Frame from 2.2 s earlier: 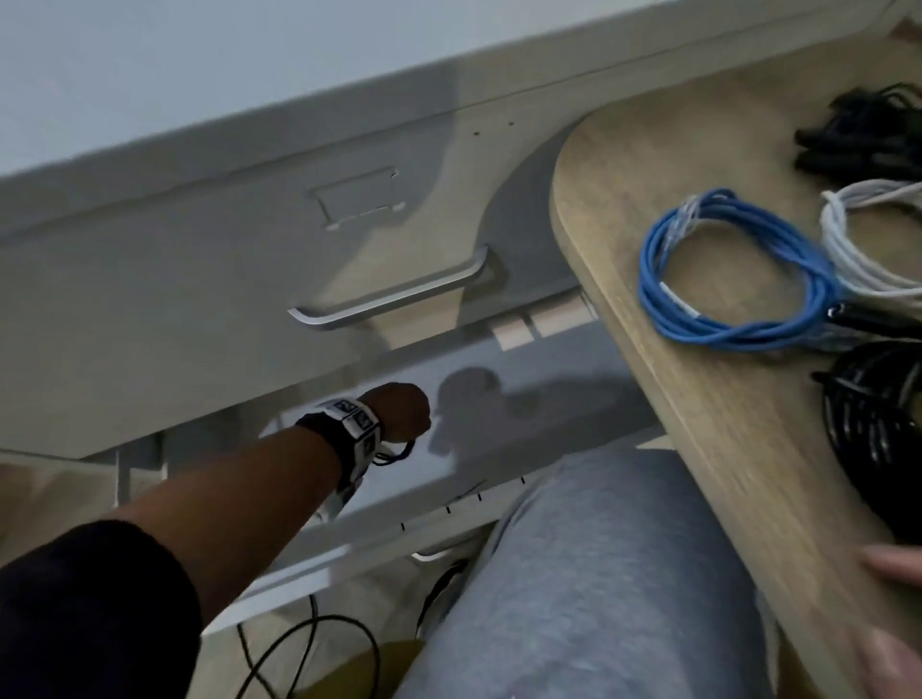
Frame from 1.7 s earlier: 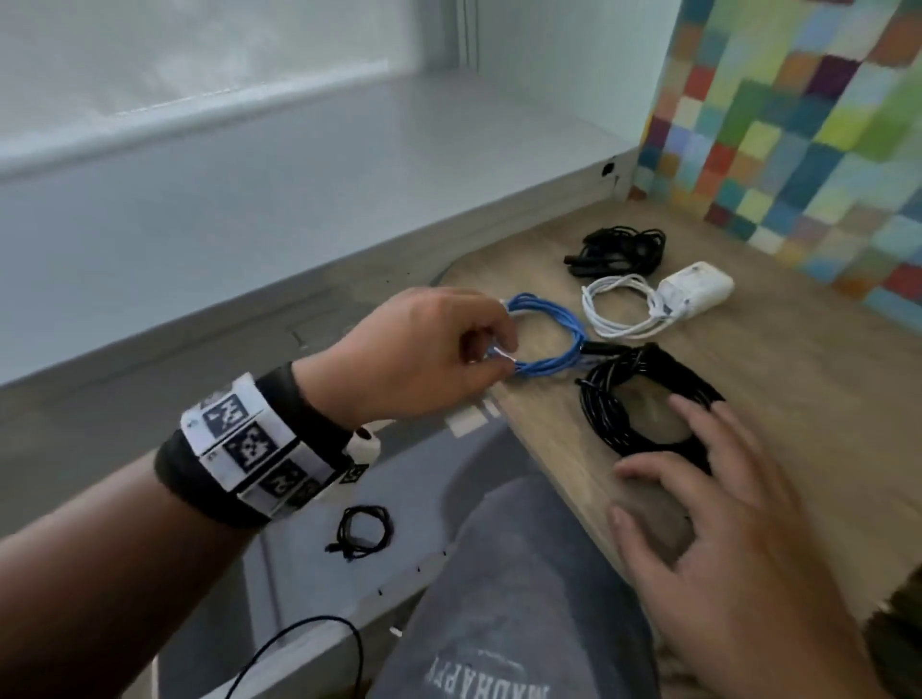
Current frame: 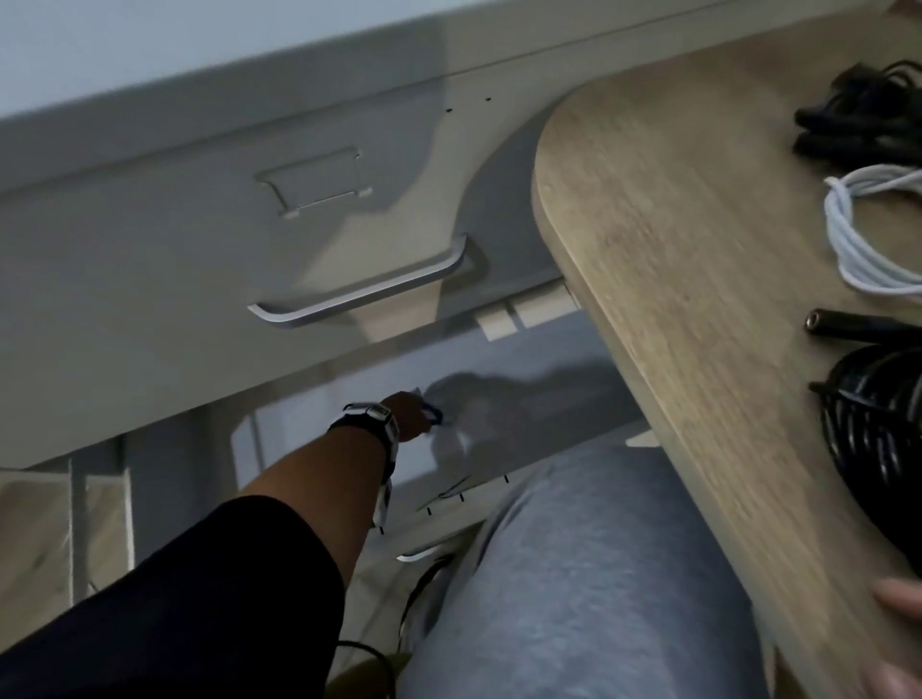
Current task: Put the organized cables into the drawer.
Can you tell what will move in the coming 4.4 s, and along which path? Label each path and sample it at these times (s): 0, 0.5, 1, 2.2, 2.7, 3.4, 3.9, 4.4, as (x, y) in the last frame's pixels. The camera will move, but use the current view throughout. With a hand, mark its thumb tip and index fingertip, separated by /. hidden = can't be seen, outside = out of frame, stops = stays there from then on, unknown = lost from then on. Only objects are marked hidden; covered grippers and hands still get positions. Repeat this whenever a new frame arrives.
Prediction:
bundled black power cord: (864, 115) (864, 115) (866, 126) (527, 147) (508, 316) (495, 433) stops
white charger with cable: (882, 231) (882, 231) (882, 231) (882, 231) (882, 231) (882, 231) (882, 231) (813, 225)

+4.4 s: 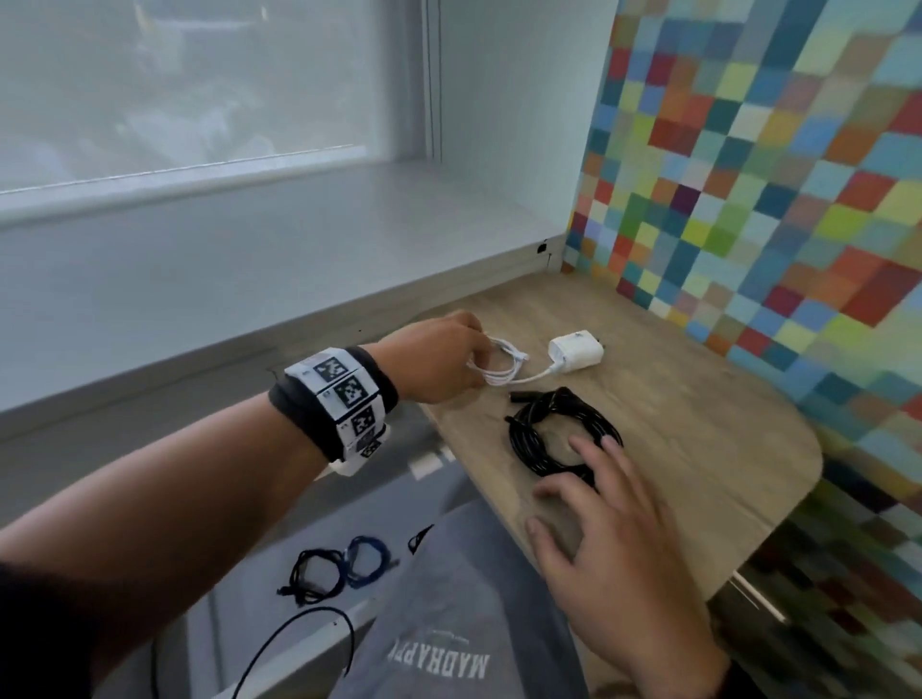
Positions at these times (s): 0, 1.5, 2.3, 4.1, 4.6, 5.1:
white charger with cable: (530, 359) hidden (389, 504) stops
large thick black coiled cable: (563, 434) (563, 434) (563, 434) hidden (332, 509) (332, 509)
gray metal cabinet drawer: (353, 620) (353, 620) (353, 620) (353, 620) (359, 595) (365, 573)

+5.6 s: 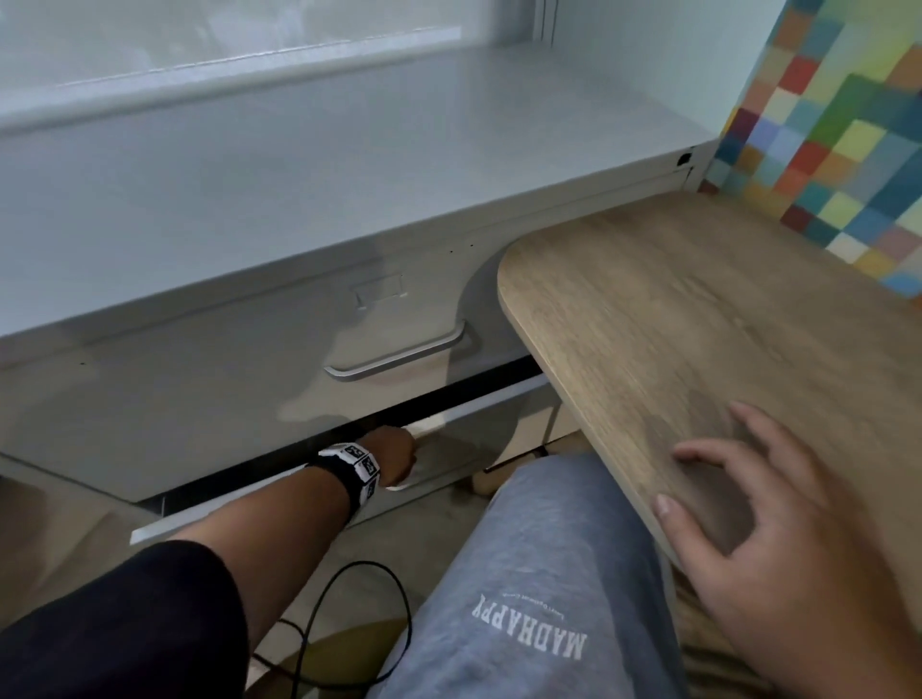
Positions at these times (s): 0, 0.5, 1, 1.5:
gray metal cabinet drawer: (425, 450) (438, 426) (430, 420) (394, 439)
left hand: (412, 455)/(400, 458) (412, 431)/(408, 433) (392, 436)/(392, 442) (445, 350)/(447, 357)

